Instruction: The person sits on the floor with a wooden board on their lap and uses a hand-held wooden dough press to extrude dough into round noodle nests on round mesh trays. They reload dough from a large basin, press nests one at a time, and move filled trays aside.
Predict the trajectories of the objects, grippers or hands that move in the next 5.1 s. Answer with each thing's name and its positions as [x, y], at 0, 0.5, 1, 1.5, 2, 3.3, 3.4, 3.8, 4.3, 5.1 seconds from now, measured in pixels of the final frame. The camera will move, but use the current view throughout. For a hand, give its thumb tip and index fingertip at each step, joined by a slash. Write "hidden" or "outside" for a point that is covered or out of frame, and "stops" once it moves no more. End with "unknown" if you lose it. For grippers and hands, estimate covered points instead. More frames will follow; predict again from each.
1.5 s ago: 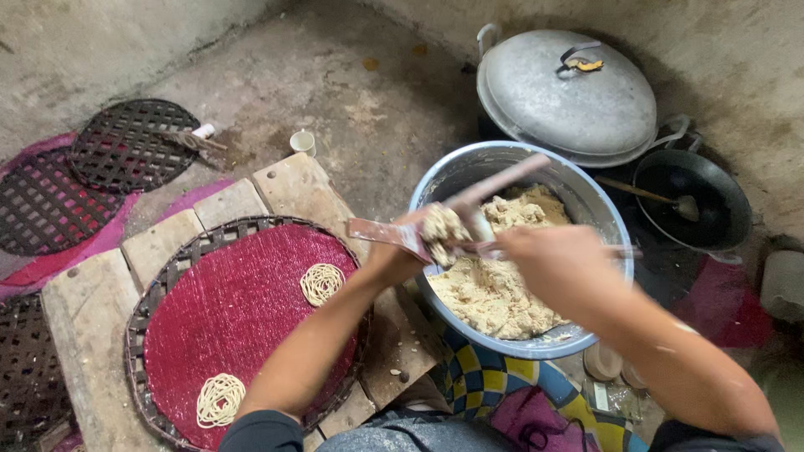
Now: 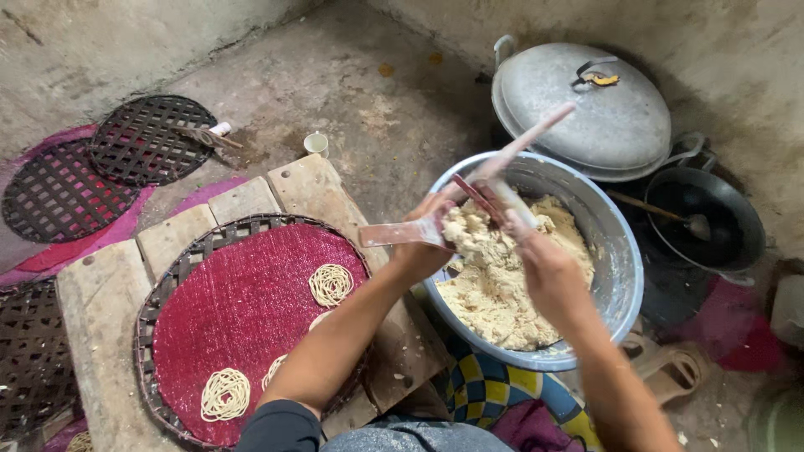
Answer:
wooden dough press: [465, 210] [474, 193] [407, 177] [199, 370] [122, 426] [138, 357] [143, 359] [179, 350] outside [54, 421]
thin wooden stick: [515, 232] [525, 240] [487, 266] [450, 291] [415, 315] stops
round woven tray with pink mesh liner: [255, 330] [255, 330] [255, 330] [255, 330] [255, 330] [217, 326] [220, 323] stops
left hand: [464, 226]/[463, 192] [481, 213]/[456, 151] [398, 217]/[403, 207] [228, 392]/[227, 355] outside/[107, 442] outside outside [25, 447]/[14, 450] outside outside
right hand: [517, 248]/[509, 224] [521, 263]/[517, 241] [482, 272]/[490, 231] [217, 383]/[213, 316] [175, 430]/[156, 353] [182, 419]/[150, 372] [188, 419]/[157, 376] [223, 404]/[204, 375] [126, 411]/[193, 426] [111, 395]/[180, 385]

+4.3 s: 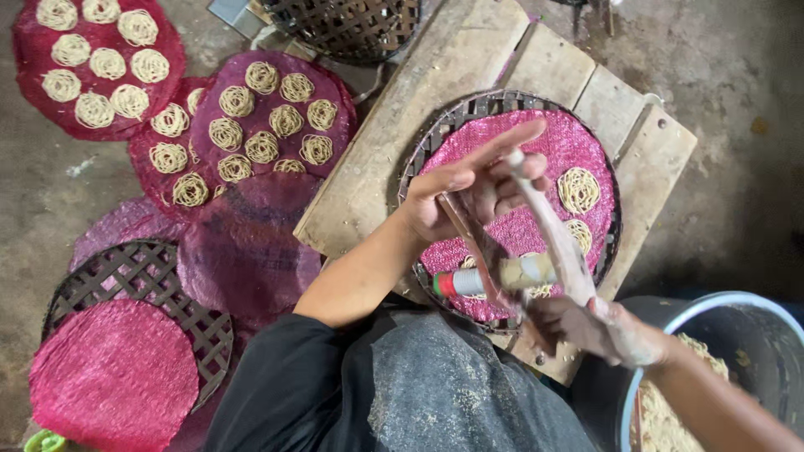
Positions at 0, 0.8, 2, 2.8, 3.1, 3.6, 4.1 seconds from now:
wooden dough press: [525, 264] [507, 206] [550, 198] [580, 206] [542, 207] [520, 151] [527, 148]
left hand: [461, 182]/[532, 145] [417, 98]/[443, 114] [466, 211]/[469, 172] [465, 223]/[487, 202] [447, 78]/[533, 72] [417, 34]/[449, 62] [419, 29]/[456, 57]
right hand: [598, 302]/[522, 312] [553, 243]/[540, 268] [588, 246]/[563, 241] [629, 264]/[597, 253] [598, 224]/[553, 236] [554, 172]/[556, 225] [559, 165]/[563, 218]

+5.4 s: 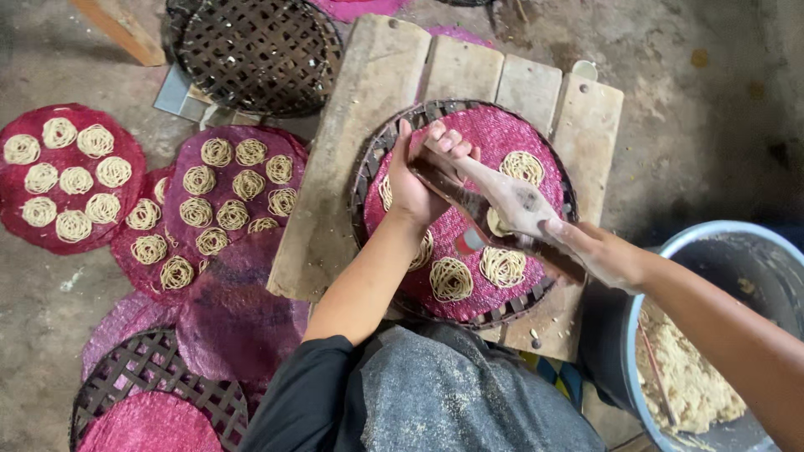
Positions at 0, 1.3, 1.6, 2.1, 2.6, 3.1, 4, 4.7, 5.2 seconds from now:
wooden dough press: [505, 207] [541, 196] [555, 184] [510, 164] [496, 145] [501, 135] [576, 132] [696, 223] [690, 263]
round woven tray with pink mesh liner: [462, 213] [462, 213] [462, 213] [462, 213] [462, 213] [462, 213] [462, 213] [477, 216] [480, 216]
left hand: [401, 117]/[432, 137] [477, 144]/[502, 163] [496, 184]/[489, 174] [410, 78]/[454, 83] [398, 81]/[424, 99] [405, 71]/[434, 84] [461, 172]/[485, 158] [418, 174]/[419, 149] [439, 229]/[435, 211]
right hand: [554, 221]/[540, 253] [574, 215]/[567, 229] [585, 213]/[572, 212] [544, 185]/[551, 208] [525, 165]/[542, 186] [531, 157]/[550, 173] [605, 179]/[568, 178] [689, 281]/[651, 247] [672, 296]/[639, 263]

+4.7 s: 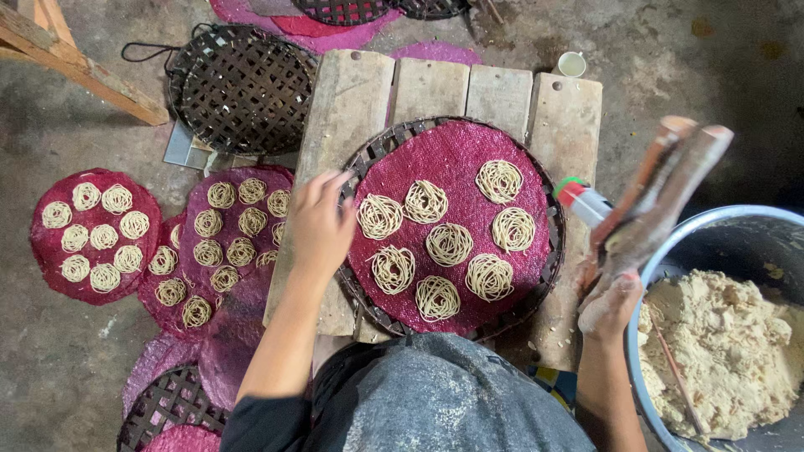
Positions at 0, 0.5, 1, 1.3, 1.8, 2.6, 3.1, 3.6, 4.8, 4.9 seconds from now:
wooden dough press: [641, 220] [649, 261] [656, 245] [644, 244] [652, 270] [649, 272] [470, 362] [432, 447] [559, 288] [611, 290]
thin wooden stick: [678, 379] [678, 379] [678, 379] [678, 379] [678, 379] [678, 379] [678, 379] [678, 379] [693, 390] [700, 390]
round woven tray with pink mesh liner: [448, 229] [447, 229] [451, 227] [455, 224] [445, 223] [445, 222] [432, 227] stops
left hand: [351, 202]/[348, 178] [375, 255]/[369, 237] [367, 279]/[339, 266] [368, 280]/[347, 271] [390, 127]/[396, 113] [331, 254]/[317, 245] [481, 362]/[483, 339] [435, 388]/[434, 383] [526, 334]/[542, 325] [576, 328]/[579, 322]
right hand: [634, 285]/[604, 248] [628, 301]/[602, 265] [634, 289]/[614, 252] [627, 286]/[609, 250] [640, 315]/[610, 263] [626, 322]/[612, 261] [510, 410]/[533, 355] outside/[506, 449] [699, 406]/[719, 406] [707, 402]/[714, 394]

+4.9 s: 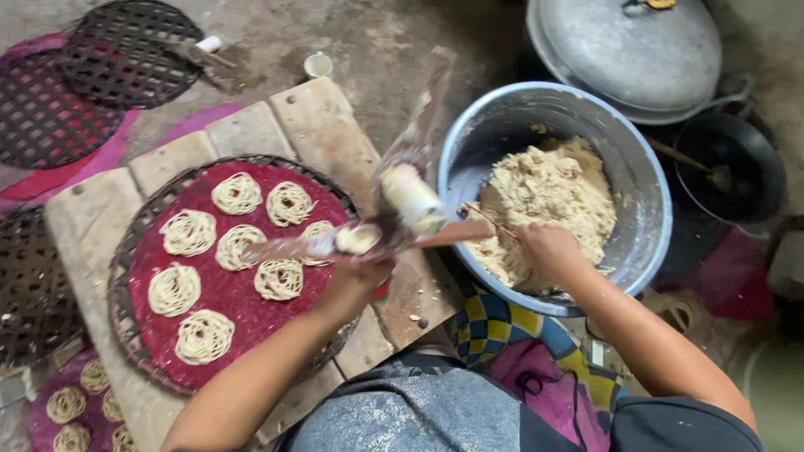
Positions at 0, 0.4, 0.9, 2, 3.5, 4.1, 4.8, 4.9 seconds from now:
wooden dough press: [392, 220] [506, 169] [501, 163] [466, 173] [483, 171] [482, 175] [472, 156] [470, 163]
thin wooden stick: [521, 239] [535, 239] [510, 256] [514, 244] [590, 195] [588, 181] [555, 198] [567, 201]
left hand: [390, 268]/[391, 261] [504, 204]/[507, 186] [505, 197]/[501, 160] [478, 186]/[463, 150] [490, 200]/[488, 151] [492, 198]/[497, 153] [475, 183]/[472, 153] [472, 196]/[474, 158]
right hand: [522, 245]/[523, 235] [540, 238]/[528, 225] [512, 265]/[495, 247] [523, 243]/[504, 224] [581, 202]/[582, 195] [589, 192]/[586, 189] [560, 209]/[557, 193] [582, 213]/[578, 201]

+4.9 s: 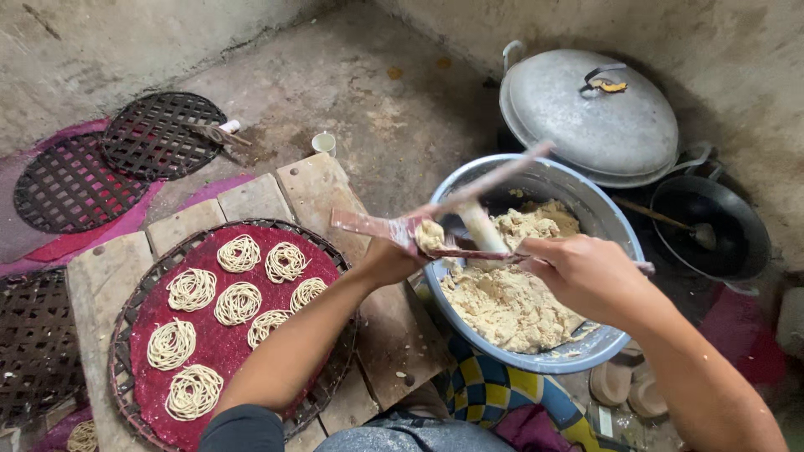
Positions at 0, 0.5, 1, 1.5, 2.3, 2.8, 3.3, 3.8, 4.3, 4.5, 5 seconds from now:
wooden dough press: [437, 226] [445, 224] [453, 192] [438, 268] [109, 379] [187, 370] [158, 376] [161, 369] [206, 340] [208, 327] [274, 275]
thin wooden stick: [540, 260] [548, 265] [498, 272] [536, 298] [536, 298] [536, 298] [536, 298] [536, 298] [536, 298] [536, 298] hidden
left hand: [440, 255]/[441, 221] [447, 245]/[447, 209] [449, 199]/[428, 157] [413, 325]/[426, 304] [140, 408]/[144, 374] outside/[4, 394] [3, 408]/[24, 405] outside/[27, 398] [133, 359]/[209, 351] [134, 376]/[148, 346] [174, 405]/[173, 369]
right hand: [532, 270]/[531, 259] [527, 271]/[517, 258] [490, 281]/[482, 285] [488, 246]/[479, 178] [130, 385]/[132, 330] [262, 324]/[299, 325] [207, 352]/[268, 361] [220, 347]/[275, 355] [233, 338]/[271, 343] [232, 331]/[258, 332] [309, 287]/[309, 295]

